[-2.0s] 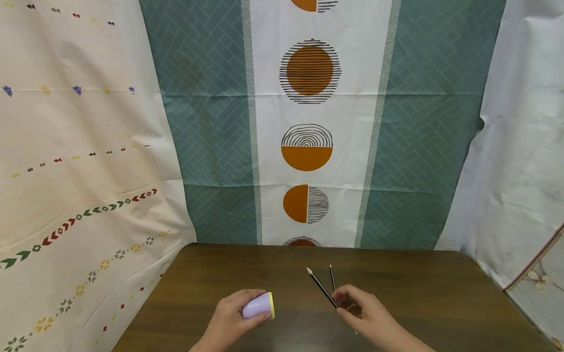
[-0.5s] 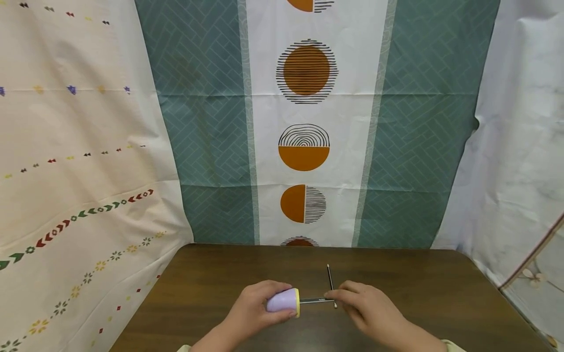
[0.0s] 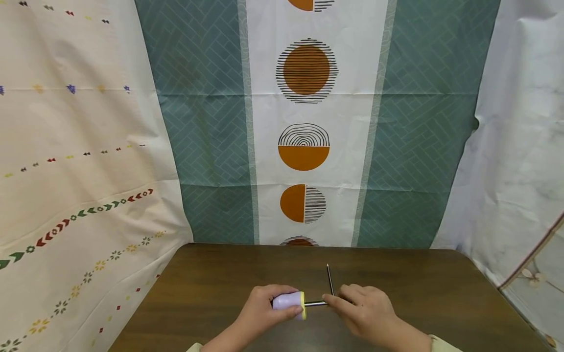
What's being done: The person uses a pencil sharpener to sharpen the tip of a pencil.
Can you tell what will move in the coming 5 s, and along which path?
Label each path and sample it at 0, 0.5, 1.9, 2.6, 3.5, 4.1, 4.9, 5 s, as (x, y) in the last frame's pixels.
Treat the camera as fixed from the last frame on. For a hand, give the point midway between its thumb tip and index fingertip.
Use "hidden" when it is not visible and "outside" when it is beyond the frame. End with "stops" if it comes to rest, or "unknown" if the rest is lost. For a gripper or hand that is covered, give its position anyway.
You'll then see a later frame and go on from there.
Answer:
lilac pencil sharpener with yellow cap: (288, 303) (300, 319) (294, 296) (293, 299) (297, 299) (287, 299) (298, 305) (294, 292)
black pencil: (328, 303) (335, 323) (330, 294) (331, 296) (333, 303) (324, 290) (332, 309) (331, 294)
left hand: (298, 304) (306, 317) (302, 300) (302, 299) (305, 303) (294, 292) (305, 307) (302, 295)
right hand: (324, 302) (328, 323) (323, 300) (327, 299) (328, 310) (320, 291) (326, 315) (320, 299)

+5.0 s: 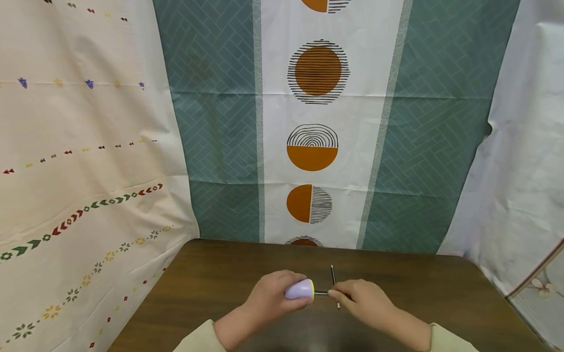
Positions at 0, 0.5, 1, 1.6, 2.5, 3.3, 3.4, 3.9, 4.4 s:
lilac pencil sharpener with yellow cap: (300, 290) (300, 294) (307, 299) (301, 286) (296, 288) (308, 308) (303, 292) (303, 295) (310, 307)
black pencil: (336, 294) (338, 290) (342, 305) (340, 286) (336, 285) (342, 313) (340, 297) (340, 290) hidden
left hand: (307, 294) (306, 287) (314, 300) (307, 283) (306, 285) (315, 307) (312, 296) (310, 289) (316, 306)
right hand: (325, 299) (335, 288) (340, 312) (339, 284) (334, 287) (338, 316) (332, 303) (337, 287) unknown

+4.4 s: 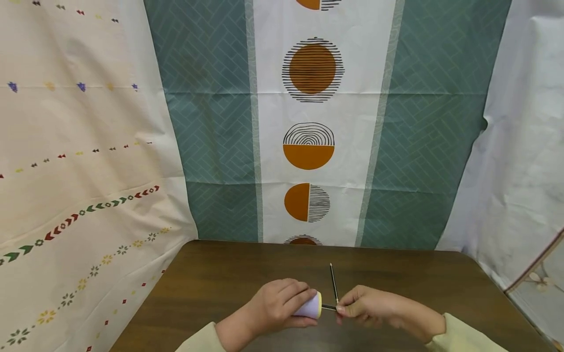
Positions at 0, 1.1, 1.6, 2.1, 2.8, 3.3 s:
lilac pencil sharpener with yellow cap: (308, 306) (307, 304) (299, 298) (307, 297) (301, 295) (310, 294)
black pencil: hidden (342, 310) (337, 289) (341, 300) (339, 289) (344, 298)
left hand: (313, 305) (313, 304) (306, 290) (315, 300) (308, 289) (319, 295)

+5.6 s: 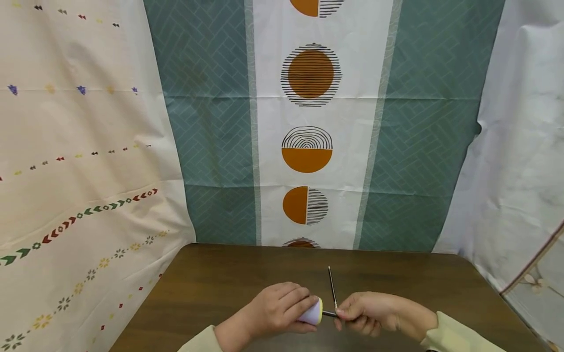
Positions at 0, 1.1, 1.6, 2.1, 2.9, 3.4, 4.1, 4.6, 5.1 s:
lilac pencil sharpener with yellow cap: (308, 311) (309, 315) (298, 301) (298, 301) (299, 301) (305, 300) (299, 304) (301, 301) (295, 296)
black pencil: (342, 317) (343, 321) (336, 291) (336, 291) (337, 292) (340, 302) (337, 296) (338, 306) (336, 301)
left hand: (314, 311) (314, 314) (306, 294) unknown
right hand: (334, 320) (337, 325) (332, 288) unknown

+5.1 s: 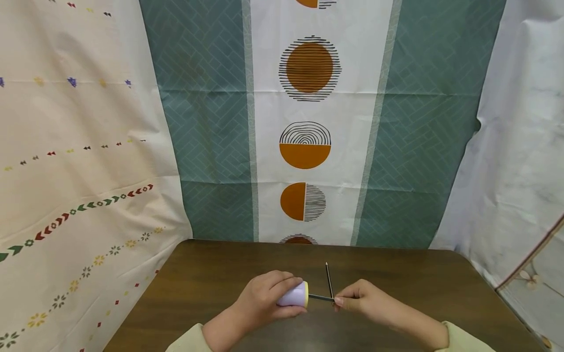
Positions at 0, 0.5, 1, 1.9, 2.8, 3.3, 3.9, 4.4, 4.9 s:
lilac pencil sharpener with yellow cap: (293, 294) (290, 293) (288, 292) (282, 292) (272, 298) (269, 302) (267, 304) stops
black pencil: (334, 299) (337, 300) (339, 301) (343, 302) (341, 306) (339, 310) (334, 313) (328, 311) (325, 308)
left hand: (302, 298) (300, 294) (298, 293) (291, 292) (280, 299) (277, 302) stops
right hand: (332, 309) (334, 308) (337, 309) (344, 312) (338, 313) (338, 318) (329, 319) (323, 317) (319, 313)

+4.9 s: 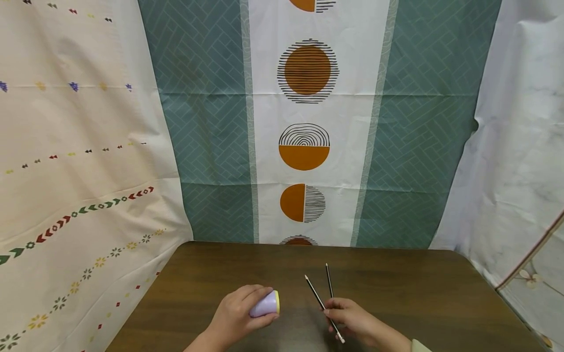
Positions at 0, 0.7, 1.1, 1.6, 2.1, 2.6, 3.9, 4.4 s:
black pencil: (324, 308) (316, 296) (311, 287) (304, 281) (300, 277) (300, 277) (297, 280) (296, 281)
right hand: (318, 314) (311, 300) (304, 292) (299, 284) (296, 280) (296, 278) (293, 281) (291, 282)

